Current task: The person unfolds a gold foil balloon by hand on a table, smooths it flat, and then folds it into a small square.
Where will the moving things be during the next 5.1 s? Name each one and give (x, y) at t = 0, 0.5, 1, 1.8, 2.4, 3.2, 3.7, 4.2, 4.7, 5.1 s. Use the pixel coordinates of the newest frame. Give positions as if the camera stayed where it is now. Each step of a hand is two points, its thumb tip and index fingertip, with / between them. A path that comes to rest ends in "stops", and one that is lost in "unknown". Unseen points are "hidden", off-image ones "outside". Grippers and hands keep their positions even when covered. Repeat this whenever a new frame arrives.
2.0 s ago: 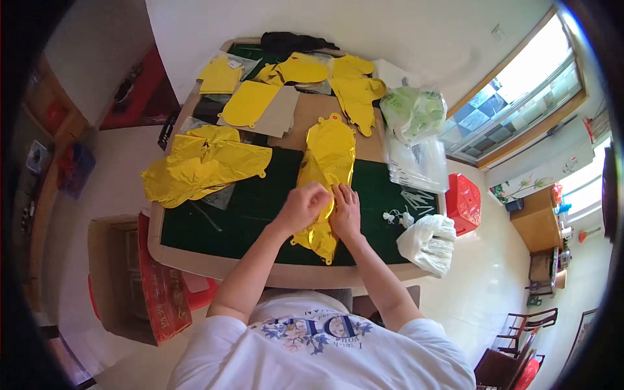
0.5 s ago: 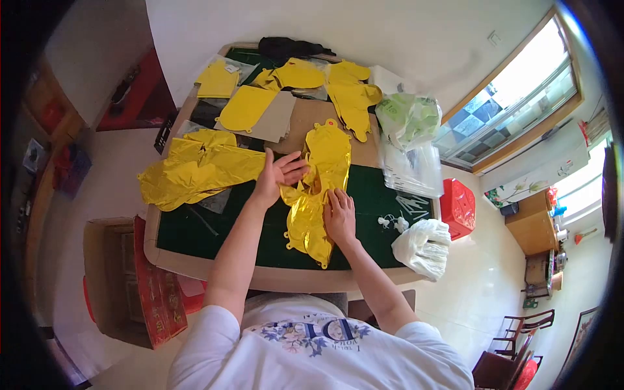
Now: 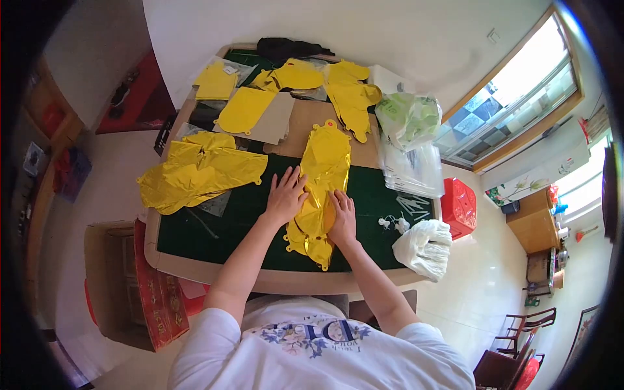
left hand: (305, 193)/(305, 175) (311, 201)/(312, 182) (315, 225)/(318, 208) (311, 192)/(314, 178) (295, 191)/(295, 178) (303, 185)/(304, 170) (304, 156)/(311, 143) (302, 189)/(305, 175) (304, 154)/(310, 141) (305, 159)/(309, 144)

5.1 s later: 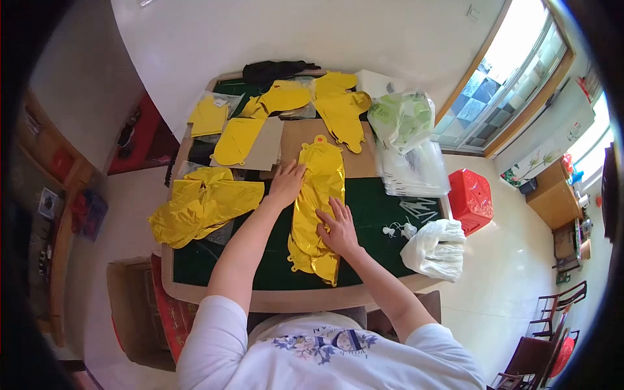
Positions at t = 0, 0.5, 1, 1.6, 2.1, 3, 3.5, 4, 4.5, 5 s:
left hand: (301, 180)/(302, 164) (295, 210)/(295, 201) (299, 205)/(299, 190) (295, 187)/(299, 171) (297, 214)/(297, 200) (304, 176)/(302, 162) (305, 171)/(301, 156) (301, 193)/(301, 182) (300, 171)/(300, 158) (300, 177)/(300, 175)

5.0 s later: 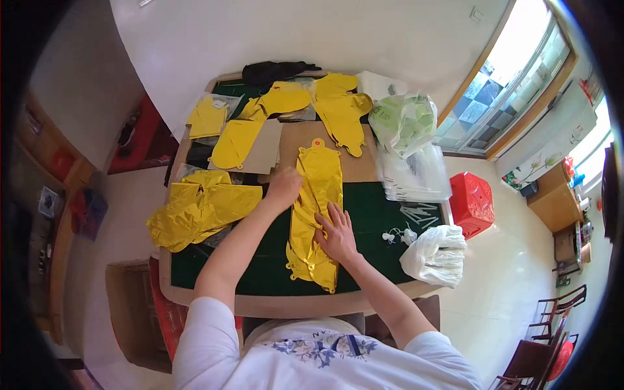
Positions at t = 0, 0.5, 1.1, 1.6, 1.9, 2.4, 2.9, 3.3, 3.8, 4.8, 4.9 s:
gold foil balloon: (315, 214) (315, 214) (315, 216) (314, 220) (315, 220) (315, 218) (315, 216) (311, 230) stops
left hand: (299, 182)/(298, 179) (291, 206)/(293, 194) (283, 233)/(293, 225) (281, 247)/(288, 239) (288, 234)/(295, 227) (289, 233)/(297, 224) (298, 240)/(303, 232) (293, 256)/(300, 248) (295, 257)/(300, 249) stops

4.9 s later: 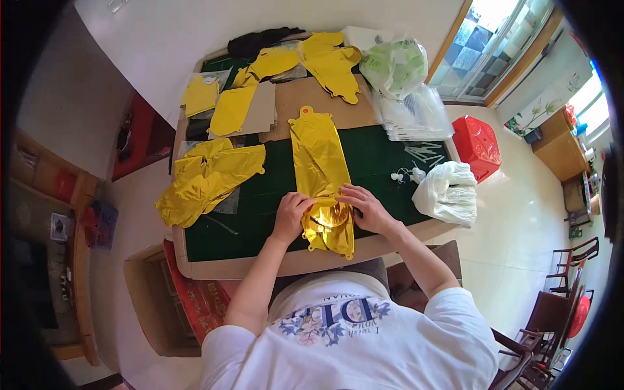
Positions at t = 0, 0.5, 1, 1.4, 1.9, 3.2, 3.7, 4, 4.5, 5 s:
gold foil balloon: (322, 180) (322, 177) (321, 170) (322, 179) (319, 158) stops
left hand: (309, 210)/(313, 202) (309, 210)/(313, 202) (309, 208)/(309, 202) (309, 208)/(313, 203) (309, 191)/(305, 180) (311, 180)/(301, 169) (305, 173)/(296, 168) (298, 183)/(291, 175) (295, 179)/(292, 171) (299, 161)/(300, 149)
right hand: (356, 211)/(339, 199) (353, 208)/(343, 201) (351, 204)/(341, 194) (349, 207)/(340, 198) (344, 186)/(344, 177) (347, 158)/(351, 153) (329, 169)/(337, 151) (328, 169)/(336, 151) unknown

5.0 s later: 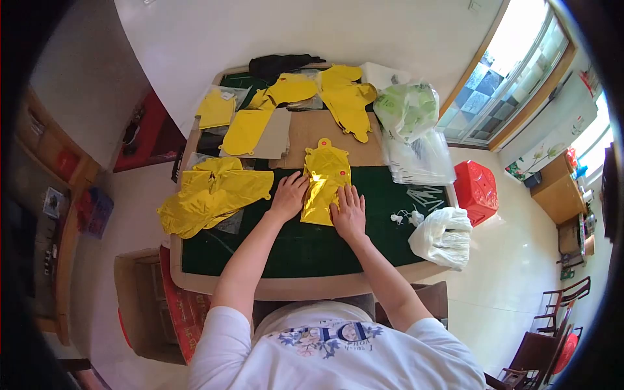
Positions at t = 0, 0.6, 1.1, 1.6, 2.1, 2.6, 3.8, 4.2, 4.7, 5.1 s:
gold foil balloon: (326, 187) (326, 187) (325, 186) (325, 185) (325, 187) (327, 191) (326, 222) (327, 237) (327, 234) (329, 211)
left hand: (305, 192)/(308, 181) (310, 183)/(309, 171) (311, 181)/(311, 167) (310, 179)/(308, 164) (320, 226)/(322, 214) (315, 225)/(318, 220) (313, 262)/(314, 233) (302, 245)/(310, 239) (302, 241)/(309, 235) (304, 227)/(302, 226)
right hand: (332, 204)/(342, 187) (332, 204)/(341, 188) (332, 205)/(341, 188) (332, 205)/(342, 188) (333, 205)/(342, 188) (358, 211)/(345, 197) (353, 238)/(344, 231) (351, 248)/(343, 239) (352, 245)/(345, 236) (350, 228)/(354, 227)

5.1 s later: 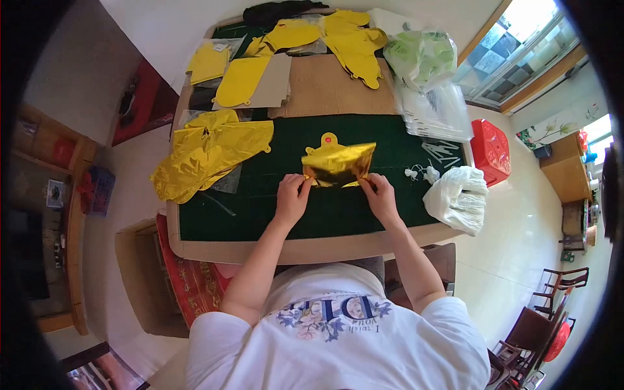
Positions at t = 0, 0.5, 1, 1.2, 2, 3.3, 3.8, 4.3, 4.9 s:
gold foil balloon: (336, 164) (333, 158) (330, 155) stops
left hand: (309, 182)/(307, 181) (309, 170)/(304, 173) (300, 163)/(296, 163) (304, 173)/(300, 167) (300, 156)/(294, 142) (349, 186)/(354, 163) (349, 187)/(358, 168) unknown
right hand: (361, 183)/(364, 182) (359, 173)/(365, 175) (342, 150)/(349, 130) (334, 157)/(340, 136) (334, 159)/(337, 140) (364, 175)/(362, 181) (362, 168)/(363, 169) stops

